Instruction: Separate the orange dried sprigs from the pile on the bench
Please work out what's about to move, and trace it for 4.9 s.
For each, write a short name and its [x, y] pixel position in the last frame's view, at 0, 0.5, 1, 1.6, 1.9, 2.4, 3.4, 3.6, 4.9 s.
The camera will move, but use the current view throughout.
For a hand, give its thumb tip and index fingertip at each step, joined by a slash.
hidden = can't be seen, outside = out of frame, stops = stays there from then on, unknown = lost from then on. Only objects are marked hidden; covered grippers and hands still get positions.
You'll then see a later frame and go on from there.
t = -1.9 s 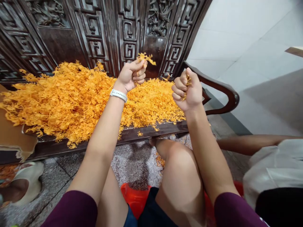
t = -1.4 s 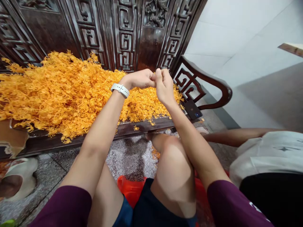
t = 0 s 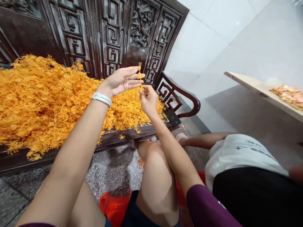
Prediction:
orange dried sprig: [140, 74] [140, 76] [123, 72] [134, 74] [137, 79] [116, 67] [137, 67] [119, 62] hidden
left hand: [138, 70]/[142, 68] [142, 85]/[143, 76] [126, 77]/[125, 73] [134, 80]/[133, 72] [136, 87]/[137, 78] [122, 73]/[119, 71] [136, 55]/[136, 52] [127, 50]/[125, 52] [151, 80]/[145, 83]
right hand: [138, 87]/[140, 88] [139, 86]/[142, 89] [110, 129]/[110, 120] [143, 90]/[144, 91] [140, 87]/[142, 87] [118, 148]/[117, 147] [130, 91]/[130, 93] [136, 89]/[136, 89] [151, 81]/[146, 88]

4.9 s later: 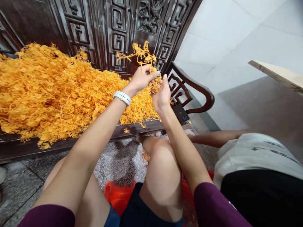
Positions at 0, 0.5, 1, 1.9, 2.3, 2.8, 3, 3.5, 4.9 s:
branched orange dried sprig: [142, 55] [150, 66] [146, 62] [131, 63] [137, 63] [148, 81] [144, 70] [138, 69] [138, 69]
left hand: [161, 71]/[153, 74] [163, 72]/[157, 80] [145, 67]/[143, 77] [145, 76]/[147, 75] [150, 81]/[153, 83] [153, 80]/[152, 89] [144, 75]/[144, 84] [136, 74]/[138, 80] [144, 86]/[142, 80]

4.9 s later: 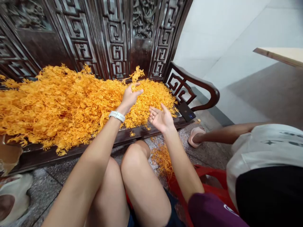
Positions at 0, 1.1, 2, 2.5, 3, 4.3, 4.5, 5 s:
branched orange dried sprig: [136, 76] [126, 83] [135, 85] [127, 78] [141, 93] hidden hidden hidden
left hand: [143, 91]/[141, 86] [130, 90]/[133, 93] [138, 93]/[140, 96] [137, 91]/[138, 97] [147, 99]/[144, 105] [134, 96]/[133, 103] [138, 101]/[135, 107] [137, 104]/[138, 106]
right hand: [158, 103]/[151, 108] [129, 144]/[129, 145] [135, 119]/[141, 127] [153, 101]/[149, 106] [145, 103]/[148, 104] [160, 99]/[151, 104] [153, 106]/[157, 100] [147, 121]/[147, 127]

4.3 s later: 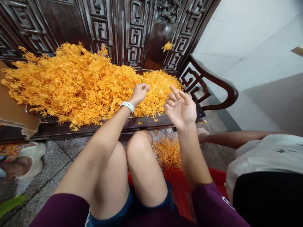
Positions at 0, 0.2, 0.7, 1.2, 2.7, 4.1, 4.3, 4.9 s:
branched orange dried sprig: hidden hidden hidden hidden hidden [146, 69] [157, 74] hidden
left hand: [149, 84]/[147, 90] [152, 90]/[148, 95] [150, 93]/[151, 95] [142, 85]/[142, 91] [148, 89]/[147, 94] [147, 86]/[146, 90] [151, 89]/[150, 94] [150, 87]/[150, 92]
right hand: [180, 88]/[170, 92] [169, 95]/[175, 90] [162, 109]/[160, 115] [189, 125]/[172, 129] [179, 96]/[175, 102] [175, 96]/[170, 102] [171, 99]/[171, 103] [151, 129]/[152, 134]

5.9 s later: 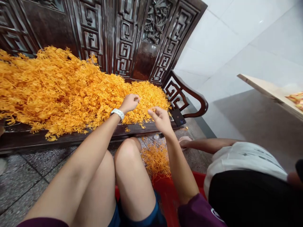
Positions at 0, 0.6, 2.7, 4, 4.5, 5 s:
orange dried sprig cluster: hidden hidden hidden [83, 33] [93, 49] [117, 79]
left hand: [139, 102]/[137, 105] [136, 98]/[136, 102] [105, 84]/[97, 70] [67, 16]/[89, 38] [81, 30]/[98, 50] [116, 71]/[116, 75]
right hand: [146, 111]/[148, 116] [179, 119]/[174, 116] outside [112, 98]/[113, 92] [114, 92]/[120, 85] [119, 84]/[129, 67]

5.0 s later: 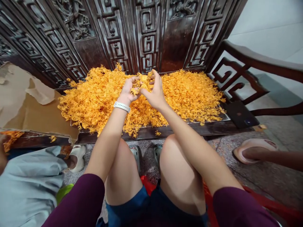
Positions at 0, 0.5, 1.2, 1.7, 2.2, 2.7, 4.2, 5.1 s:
orange dried sprig cluster: [141, 83] [143, 89] [156, 95] [160, 86] [160, 86] [166, 94] [161, 97] [165, 89]
left hand: [139, 75]/[140, 80] [144, 79]/[145, 83] [162, 92]/[157, 96] [167, 80]/[163, 87] [157, 72]/[157, 82] [170, 79]/[171, 87] [164, 89]/[157, 94] [172, 87]/[163, 93]
right hand: [143, 89]/[152, 67] [151, 80]/[151, 79] [156, 81]/[160, 89] [168, 72]/[169, 84] [176, 67]/[176, 83] [181, 66]/[177, 82] [177, 70]/[178, 88] [169, 82]/[167, 91]

